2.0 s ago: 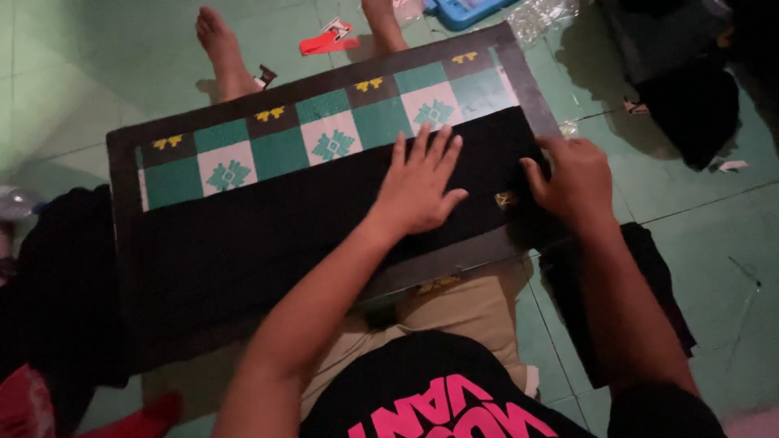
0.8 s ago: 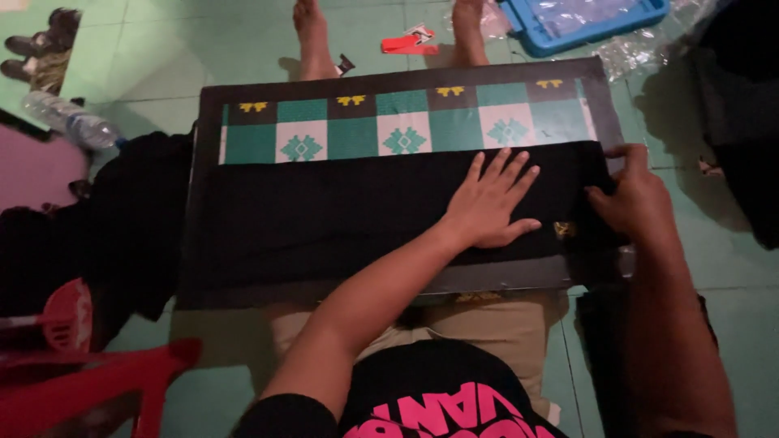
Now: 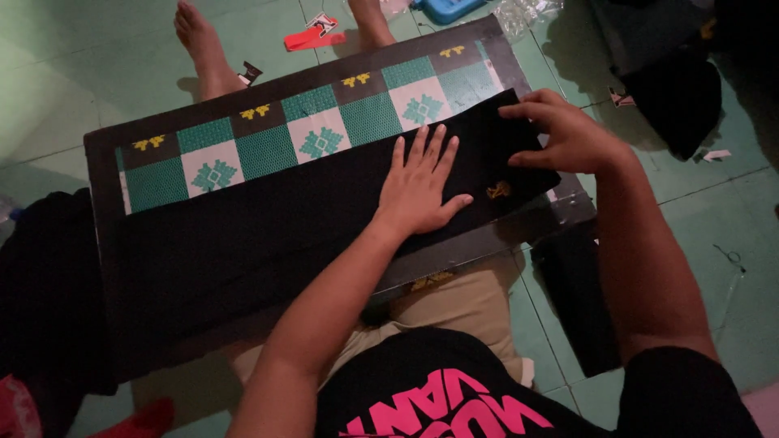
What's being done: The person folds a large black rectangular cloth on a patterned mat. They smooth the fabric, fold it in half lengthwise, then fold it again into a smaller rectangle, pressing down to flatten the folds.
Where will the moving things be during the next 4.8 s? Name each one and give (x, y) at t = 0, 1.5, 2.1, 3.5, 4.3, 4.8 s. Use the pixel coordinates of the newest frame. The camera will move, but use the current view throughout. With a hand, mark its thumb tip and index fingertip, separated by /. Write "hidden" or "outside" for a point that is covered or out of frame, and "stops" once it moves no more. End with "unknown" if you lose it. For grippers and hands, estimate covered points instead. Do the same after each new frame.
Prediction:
black folded cloth: (329, 229) (300, 234) (298, 235) stops
left hand: (472, 200)/(455, 139) (398, 144)/(390, 136) (400, 141)/(395, 143) (406, 144)/(395, 141) (413, 141)/(405, 128) (419, 148)/(412, 129)
right hand: (516, 164)/(502, 110) (465, 187)/(457, 159) (442, 128)/(443, 123) (432, 222)/(432, 217) (416, 223)/(404, 199) (410, 208)/(419, 194)

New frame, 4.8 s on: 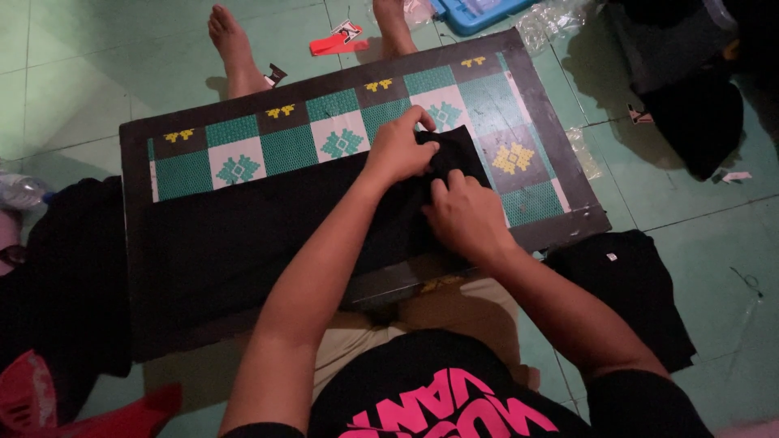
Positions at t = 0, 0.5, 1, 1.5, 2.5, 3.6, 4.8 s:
left hand: (442, 151)/(436, 132) (413, 144)/(401, 131) (410, 151)/(401, 135) (406, 141)/(396, 136) (421, 244)/(417, 232) (437, 198)/(403, 136) (443, 238)/(428, 185)
right hand: (430, 209)/(440, 196) (424, 195)/(426, 199) (410, 222)/(403, 192) (451, 128)/(447, 118) (475, 230)/(471, 213) (454, 193)/(447, 128) (454, 163)/(469, 148)

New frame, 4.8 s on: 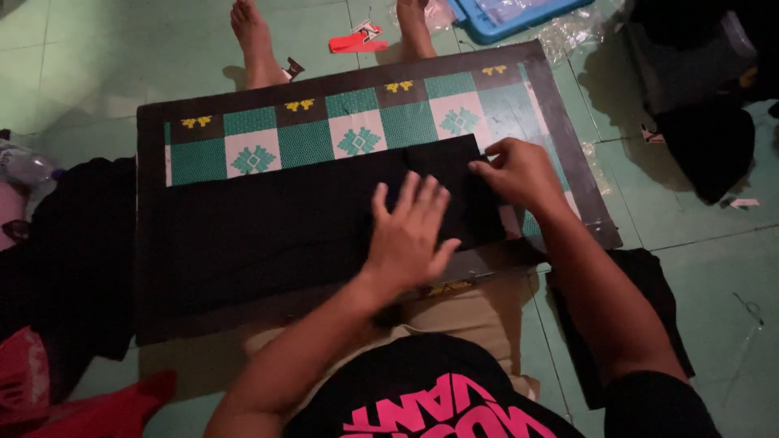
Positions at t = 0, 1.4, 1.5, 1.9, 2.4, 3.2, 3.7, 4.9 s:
black folded cloth: (326, 221) (327, 225) (325, 226) (311, 230) (289, 232) (267, 237) (252, 244) (249, 239)
left hand: (457, 244)/(446, 190) (488, 228)/(475, 215) (487, 226)/(475, 216) (456, 217)/(450, 214) (358, 241)/(358, 233) (188, 294)/(191, 289) (157, 310)/(164, 304) (271, 290)/(268, 270)
right hand: (471, 170)/(486, 155) (473, 145)/(454, 149) (472, 147)/(453, 151) (465, 135)/(455, 134) (379, 115)/(370, 111) (183, 192)/(191, 183) (161, 202)/(167, 196) (315, 168)/(316, 161)

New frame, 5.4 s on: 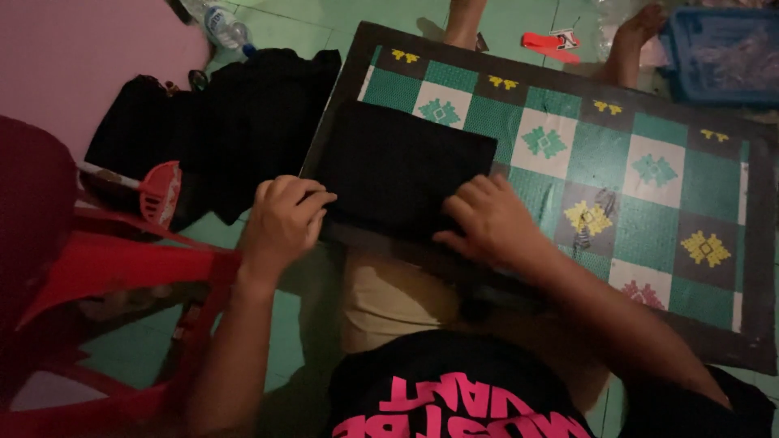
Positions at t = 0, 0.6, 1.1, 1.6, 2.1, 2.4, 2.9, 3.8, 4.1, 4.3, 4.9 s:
black folded cloth: (404, 173) (406, 176) (409, 179) (409, 182) (409, 182) (409, 182) (409, 182) (409, 182) (397, 186) (395, 185) (390, 185)
left hand: (321, 208)/(327, 200) (318, 207)/(323, 204) (326, 211)/(327, 201) (412, 199)/(399, 119) (402, 211)/(389, 139) (394, 219)/(385, 147) (371, 142)/(372, 109) (320, 198)/(305, 215) (316, 198)/(290, 204) (309, 198)/(293, 204) (301, 195)/(291, 205)
right hand: (434, 237)/(453, 212) (448, 246)/(462, 244) (469, 234)/(474, 214) (440, 253)/(462, 157) (446, 237)/(470, 145) (448, 243)/(476, 150) (438, 224)/(456, 149) (367, 118)/(366, 102) (353, 119)/(353, 109) (352, 116)/(351, 108) (348, 113)/(346, 102)

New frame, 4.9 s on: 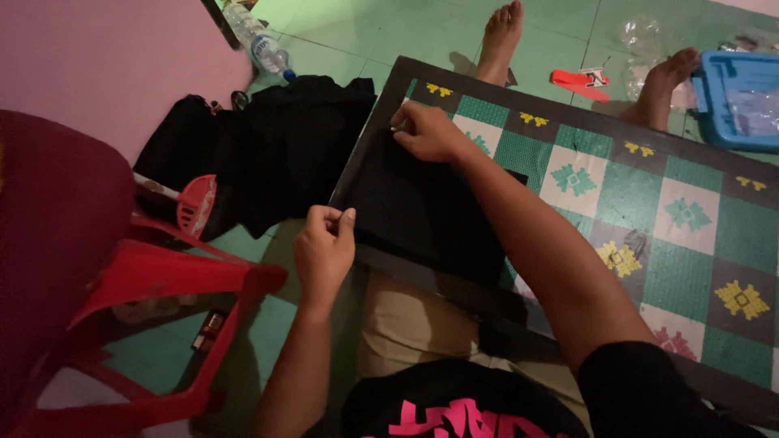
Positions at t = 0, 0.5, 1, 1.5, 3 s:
left hand: (347, 212)/(337, 221) (345, 217)/(334, 217) (363, 200)/(351, 182) (404, 216)/(353, 183) (434, 239)/(427, 174)
right hand: (394, 136)/(393, 125) (408, 140)/(406, 125) (398, 165)/(389, 130) (394, 186)/(380, 135) (471, 307)/(477, 221)

